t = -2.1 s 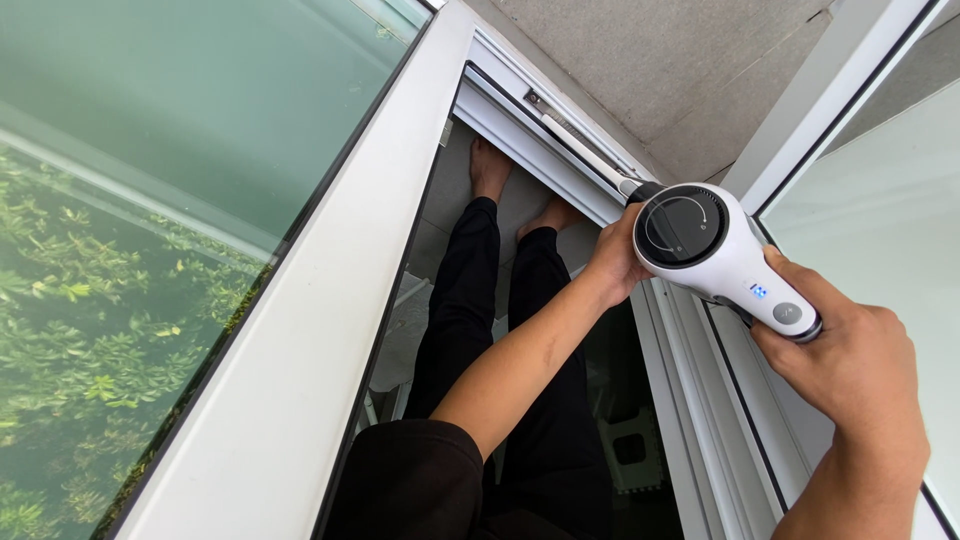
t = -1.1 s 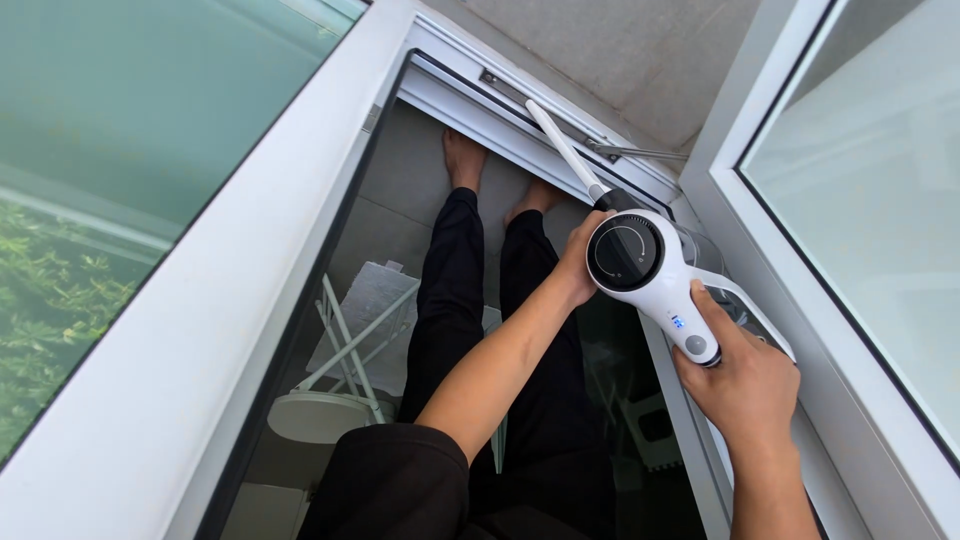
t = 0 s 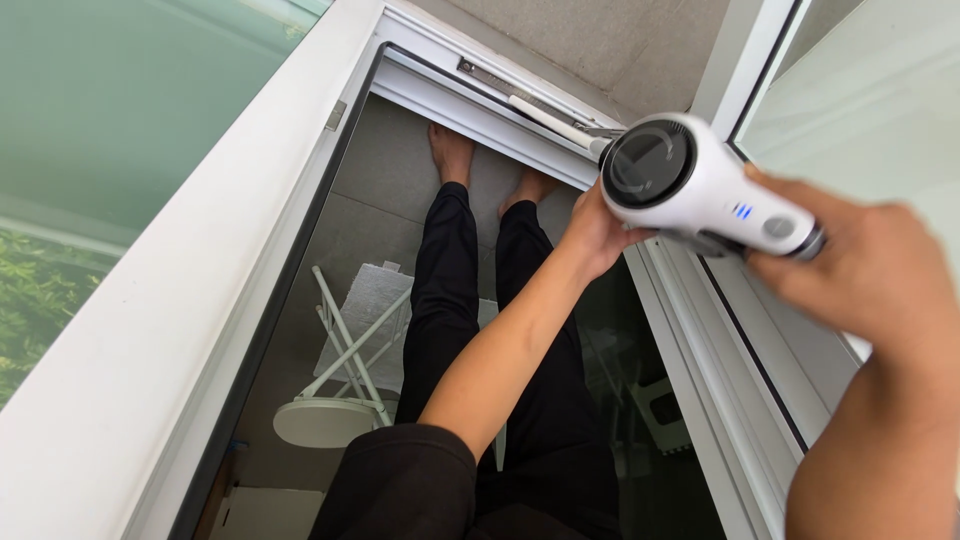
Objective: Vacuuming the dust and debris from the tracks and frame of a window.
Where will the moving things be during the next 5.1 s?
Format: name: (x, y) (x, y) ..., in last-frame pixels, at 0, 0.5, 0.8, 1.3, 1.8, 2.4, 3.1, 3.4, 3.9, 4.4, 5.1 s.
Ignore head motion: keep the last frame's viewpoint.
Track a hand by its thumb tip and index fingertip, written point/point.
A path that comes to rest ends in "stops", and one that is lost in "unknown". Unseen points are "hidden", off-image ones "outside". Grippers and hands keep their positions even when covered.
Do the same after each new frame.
white and black handheld vacuum cleaner: (663, 177) (680, 105) (679, 140) (707, 141) (689, 150) (735, 184) (760, 212) (751, 209) (735, 212) (732, 217) (751, 226)
left hand: (612, 165)/(640, 172) (618, 115)/(660, 117) (639, 133)/(676, 135) (628, 134)/(666, 142) (629, 146)/(665, 146) (571, 214)/(589, 173) (530, 154)/(554, 131) (487, 133)/(498, 103) (561, 172)/(587, 137) (559, 172)/(585, 141) (539, 153)/(555, 122)
right hand: (759, 259)/(759, 176) (782, 128)/(742, 48) (780, 190)/(745, 95) (814, 197)/(800, 112) (784, 230)/(766, 138) (718, 262)/(774, 226) (740, 298)/(786, 252) (738, 297)/(787, 253) (737, 292)/(790, 257) (730, 300)/(783, 254) (754, 315)/(810, 275)

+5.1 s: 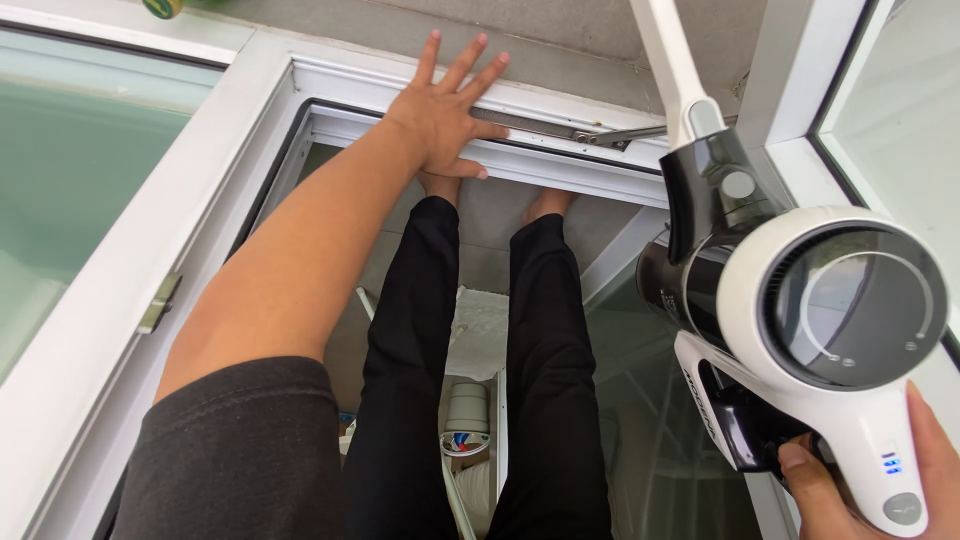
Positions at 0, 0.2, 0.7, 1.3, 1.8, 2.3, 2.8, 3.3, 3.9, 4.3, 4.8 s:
white and black handheld vacuum cleaner: (795, 293) (731, 307) (673, 316) (675, 278) (624, 288) (569, 335) (561, 339) (635, 379) (535, 378) (608, 291) (647, 245)
left hand: (487, 186)/(509, 135) (458, 179)/(473, 128) (507, 196)/(547, 196) (503, 177)/(530, 177) (475, 180)/(504, 175) (445, 180)/(476, 168) (459, 173)/(491, 164) (588, 223)/(607, 244) outside/(480, 391) (533, 415)/(576, 266) (569, 392)/(613, 232)
right hand: (796, 446)/(901, 389) (796, 460)/(873, 381) (784, 485)/(800, 374) (854, 424)/(850, 295) (761, 424)/(747, 311) (650, 476)/(646, 391) (607, 476)/(613, 407) (643, 532)/(707, 463) outside/(447, 502) (501, 423)/(520, 368) (615, 262)/(618, 223)

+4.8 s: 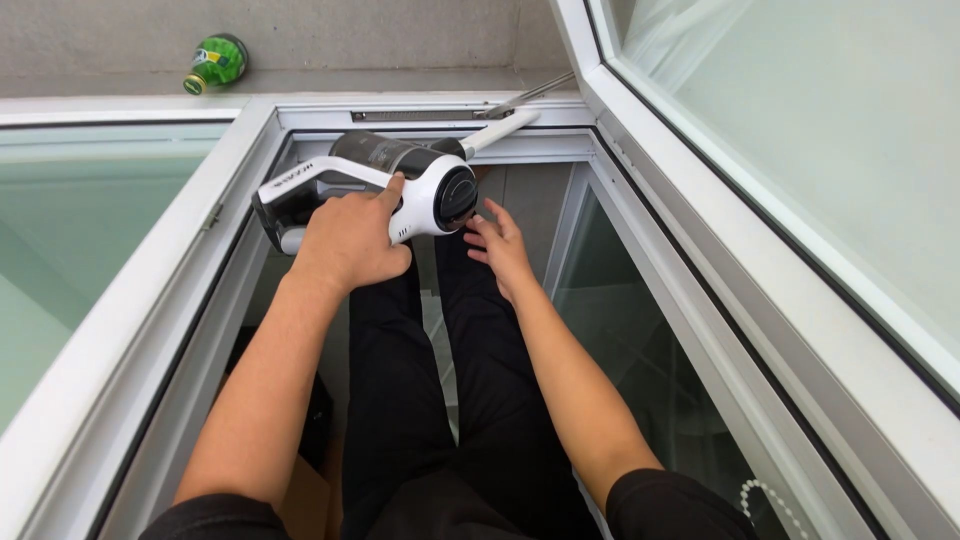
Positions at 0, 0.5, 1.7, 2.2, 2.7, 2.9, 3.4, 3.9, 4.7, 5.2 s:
white and black handheld vacuum cleaner: (405, 180) (397, 178) (416, 166) (414, 163) (424, 146) (427, 137) (431, 125) (432, 110) (453, 140) (487, 189)
left hand: (387, 257)/(396, 181) (383, 251)/(387, 174) (387, 240)/(403, 166) (395, 232)/(412, 165) (416, 218)/(422, 149) (419, 199)/(428, 136) (411, 179)/(428, 122) (417, 170)/(437, 106) (471, 206)/(482, 146) (511, 259)/(519, 199)
right hand: (477, 224)/(488, 204) (479, 185)/(479, 176) (481, 183)/(479, 164) (481, 184)/(476, 168) (490, 177)/(479, 162) (495, 169)/(481, 154) (500, 155)/(482, 143) (507, 148)/(493, 136) (550, 180)/(526, 169) (578, 206)/(563, 198)

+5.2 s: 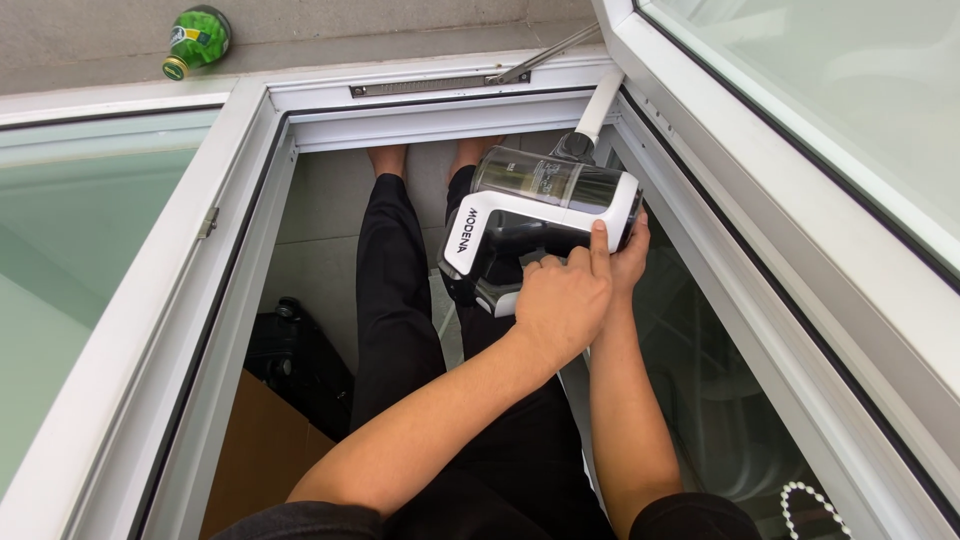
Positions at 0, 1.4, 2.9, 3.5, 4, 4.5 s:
white and black handheld vacuum cleaner: (543, 202) (438, 136) (299, 109) (235, 165) (192, 158) (157, 133)
left hand: (585, 293)/(596, 227) (498, 205)/(489, 142) (359, 227)/(357, 148) (236, 245)/(227, 161) (183, 243)/(186, 153) (183, 244)/(198, 155)
right hand: (639, 217)/(619, 204) (557, 174)/(523, 168) (441, 168)/(411, 153) (346, 175)/(332, 136) (308, 184)/(297, 146) (309, 187)/(308, 146)

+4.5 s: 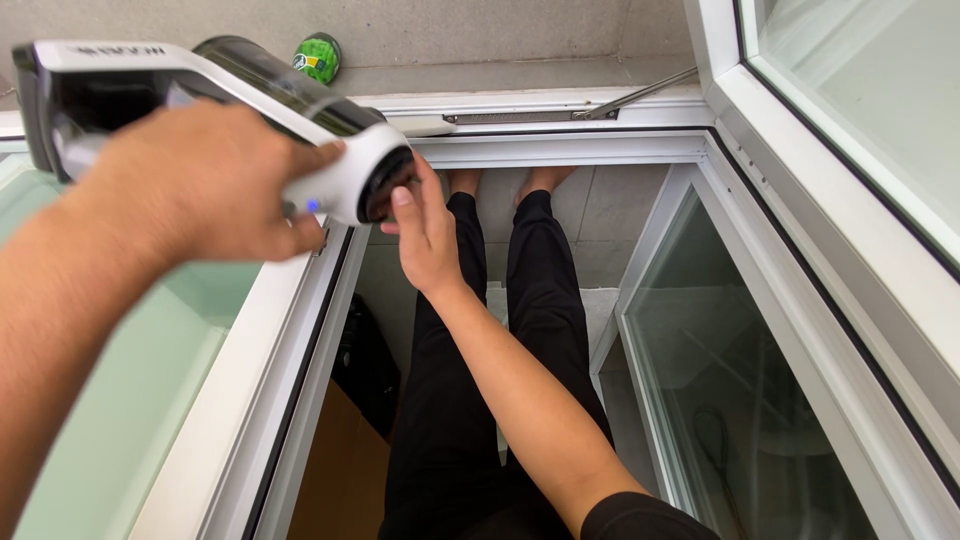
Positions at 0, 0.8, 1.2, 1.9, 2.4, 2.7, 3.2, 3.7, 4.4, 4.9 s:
white and black handheld vacuum cleaner: (285, 127) (251, 157) (287, 170) (310, 181) (362, 195) (390, 196) (406, 202) (412, 203) (428, 196) (474, 198)
left hand: (295, 227)/(316, 148) (225, 232)/(244, 160) (244, 238)/(267, 168) (283, 265)/(314, 200) (359, 288)/(390, 222) (388, 289)/(411, 222) (415, 299)/(435, 229) (436, 309)/(453, 237) (444, 300)/(453, 229) (479, 318)/(492, 238)
right hand: (406, 186)/(409, 149) (406, 157)/(411, 125) (439, 160)/(434, 140) (478, 147)/(471, 122) (510, 147)/(503, 123) (528, 141)/(519, 118) (528, 155)/(520, 134) (531, 137)/(523, 115) (543, 130)/(534, 107) (590, 124)/(581, 100)

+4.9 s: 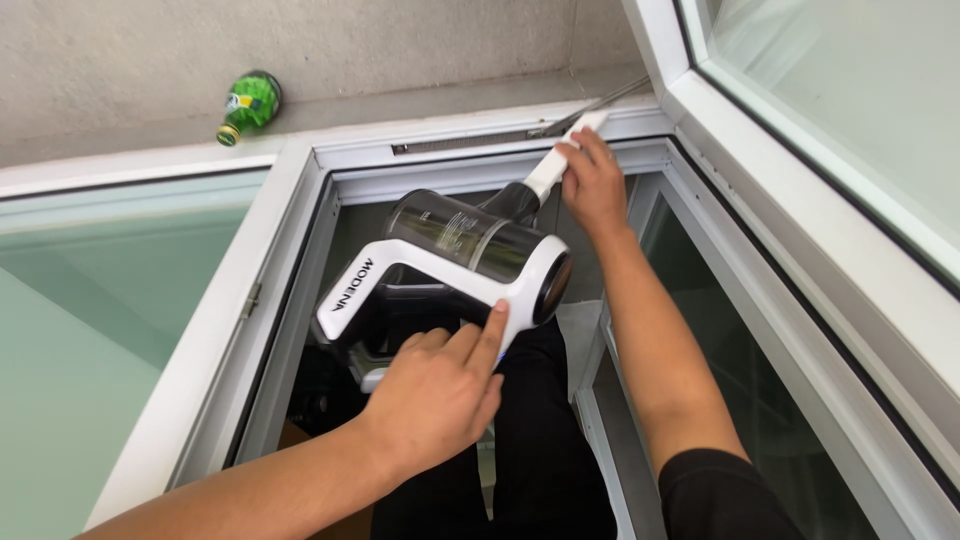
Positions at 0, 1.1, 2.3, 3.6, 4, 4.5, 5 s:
white and black handheld vacuum cleaner: (468, 255) (504, 246) (502, 268) (616, 182) (488, 156) (493, 159) (516, 139)
left hand: (489, 383)/(493, 306) (528, 373)/(541, 293) (542, 380)/(540, 309) (598, 169)/(578, 127) (547, 208)/(552, 176) (527, 210)/(521, 186) (549, 177)/(541, 146)
right hand: (569, 167)/(558, 146) (593, 143)/(582, 129) (569, 170)/(559, 156) (619, 130)/(620, 109) (623, 166)/(616, 125) (620, 152)/(624, 129) (654, 169)/(647, 121)

